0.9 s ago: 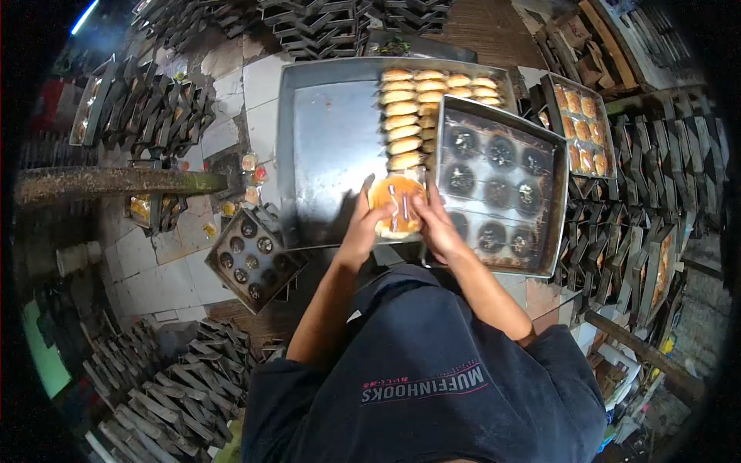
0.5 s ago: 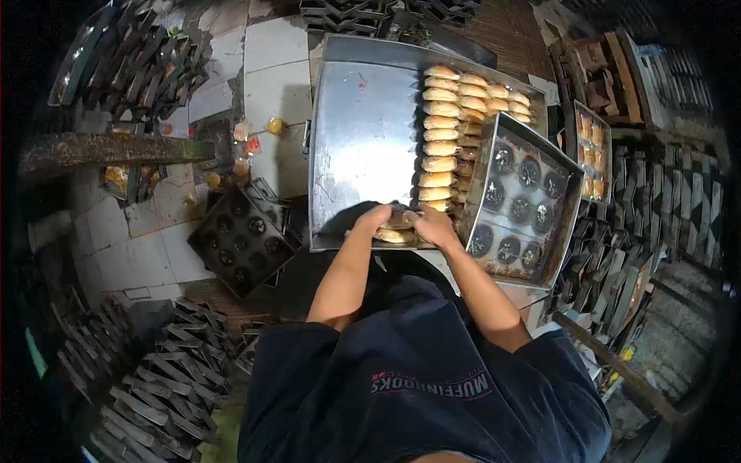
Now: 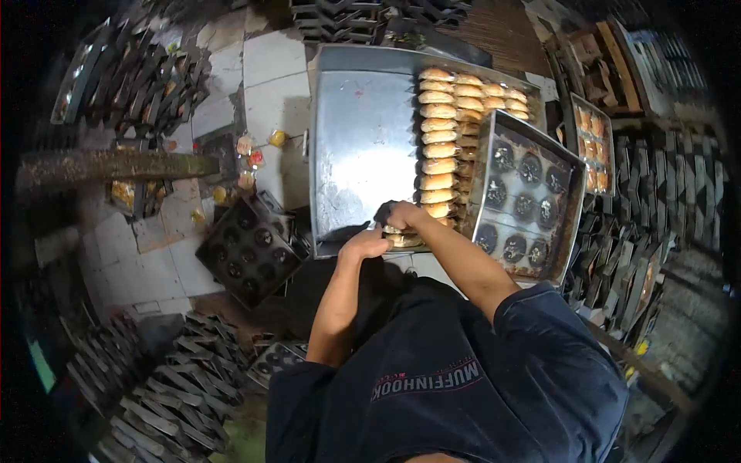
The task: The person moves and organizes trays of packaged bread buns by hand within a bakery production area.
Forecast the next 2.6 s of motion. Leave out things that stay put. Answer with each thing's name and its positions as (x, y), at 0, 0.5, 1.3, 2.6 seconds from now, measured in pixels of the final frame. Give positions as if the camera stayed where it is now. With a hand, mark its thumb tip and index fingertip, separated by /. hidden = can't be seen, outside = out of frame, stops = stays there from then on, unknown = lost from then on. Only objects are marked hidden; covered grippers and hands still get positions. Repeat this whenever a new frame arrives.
stack of golden bread buns: (401, 236) (534, 292) stops
empty metal baking tray with nine round marks: (523, 203) (523, 207) (287, 253) hidden
left hand: (389, 246)/(375, 227) (480, 255)/(477, 232) (320, 298)/(310, 296) (343, 246)/(323, 254)
right hand: (386, 219)/(391, 214) (569, 293)/(568, 293) (567, 219)/(571, 200) (584, 221)/(577, 223)

